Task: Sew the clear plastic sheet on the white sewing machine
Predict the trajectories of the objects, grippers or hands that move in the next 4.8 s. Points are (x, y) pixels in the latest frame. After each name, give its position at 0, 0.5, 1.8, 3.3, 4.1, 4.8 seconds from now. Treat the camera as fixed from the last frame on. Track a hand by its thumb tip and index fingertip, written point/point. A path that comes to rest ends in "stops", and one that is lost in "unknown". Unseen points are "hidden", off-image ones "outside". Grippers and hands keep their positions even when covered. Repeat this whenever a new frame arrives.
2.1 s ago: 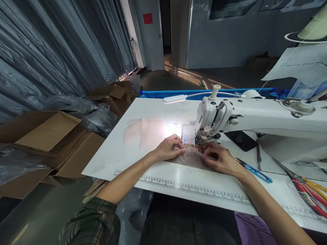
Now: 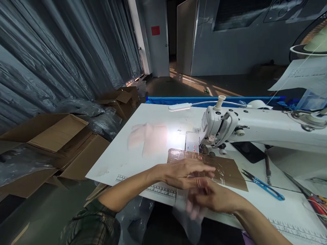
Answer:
clear plastic sheet: (189, 208) (197, 166) (193, 165) stops
left hand: (209, 192)/(220, 178) (194, 152)/(188, 159) (184, 142)/(181, 137) (190, 156)/(185, 145) (190, 157)/(185, 147) (199, 156)/(198, 153)
right hand: (188, 202)/(182, 201) (202, 164)/(201, 162) (208, 161)/(211, 159) (206, 165)/(198, 160) (208, 171)/(198, 168) (206, 167)/(198, 162)

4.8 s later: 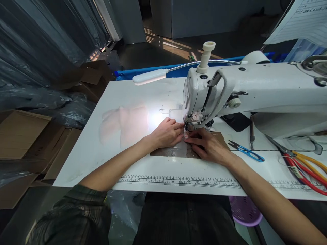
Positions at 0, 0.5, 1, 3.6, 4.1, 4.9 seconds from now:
clear plastic sheet: (178, 143) (179, 145) (181, 145) (177, 136) stops

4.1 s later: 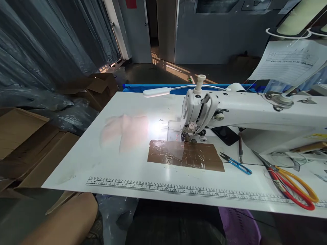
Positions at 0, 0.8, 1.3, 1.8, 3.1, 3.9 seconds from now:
clear plastic sheet: (175, 147) (174, 145) (179, 151) (181, 149) (178, 153) (180, 153)

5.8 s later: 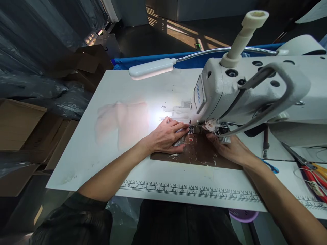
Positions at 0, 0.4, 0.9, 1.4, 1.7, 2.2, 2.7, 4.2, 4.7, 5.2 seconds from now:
clear plastic sheet: (181, 129) (182, 122) (183, 107) (180, 110) (170, 98) stops
clear plastic sheet: hidden hidden hidden hidden hidden (126, 127) (129, 126) (185, 144) (186, 144) (191, 152)
left hand: (185, 145)/(188, 134) (186, 146)/(189, 127) (188, 99)/(183, 105) (187, 118)/(186, 110) (155, 119)/(156, 104) (136, 131)/(133, 132) (136, 130)/(135, 136) (175, 134)/(170, 134) (170, 129)/(165, 131) (184, 153)/(183, 154)
right hand: (206, 139)/(206, 140) (207, 140)/(206, 139) (203, 141)/(199, 131) (203, 142)/(199, 132) (203, 143)/(199, 133) (204, 141)/(200, 134) (204, 141)/(200, 132) (199, 137)/(200, 142) (200, 135)/(202, 142) (200, 140)/(203, 153)

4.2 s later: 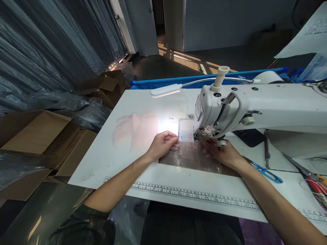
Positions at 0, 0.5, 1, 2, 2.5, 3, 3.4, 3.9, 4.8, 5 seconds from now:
clear plastic sheet: (190, 150) (191, 150) (195, 157) (193, 167) (202, 189) (194, 154) (188, 154) (182, 154) (184, 154) (186, 154)
left hand: (181, 139)/(177, 140) (177, 134)/(173, 137) (189, 156)/(188, 157) (172, 117)/(173, 112) (182, 180)/(194, 169) (179, 148)/(180, 142) (181, 152)/(182, 146) (179, 150)/(176, 136) (178, 150)/(175, 132) (179, 147)/(175, 133)
right hand: (203, 143)/(204, 150) (203, 142)/(206, 149) (203, 146)/(207, 159) (195, 167)/(199, 169) (201, 182)/(192, 179) (206, 152)/(212, 153) (186, 154)/(184, 150) (196, 160)/(187, 152) (196, 158)/(190, 151) (199, 157)/(191, 149)

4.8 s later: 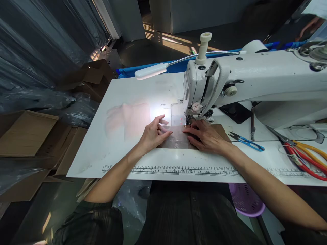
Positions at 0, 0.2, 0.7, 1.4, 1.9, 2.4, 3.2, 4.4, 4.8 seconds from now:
left hand: (171, 133)/(166, 117) (171, 131)/(166, 117) (172, 131)/(167, 119) (171, 131)/(167, 119) (170, 131)/(167, 119) (171, 131)/(167, 119) (183, 132)/(183, 133) (185, 130)/(187, 122) (185, 129)/(187, 123)
right hand: (188, 139)/(183, 133) (191, 138)/(183, 132) (191, 137)/(183, 132) (197, 143)/(186, 142) (200, 134)/(189, 130) (198, 137)/(188, 135) (196, 143)/(186, 142) (194, 138)/(186, 134) (195, 139)/(187, 135)

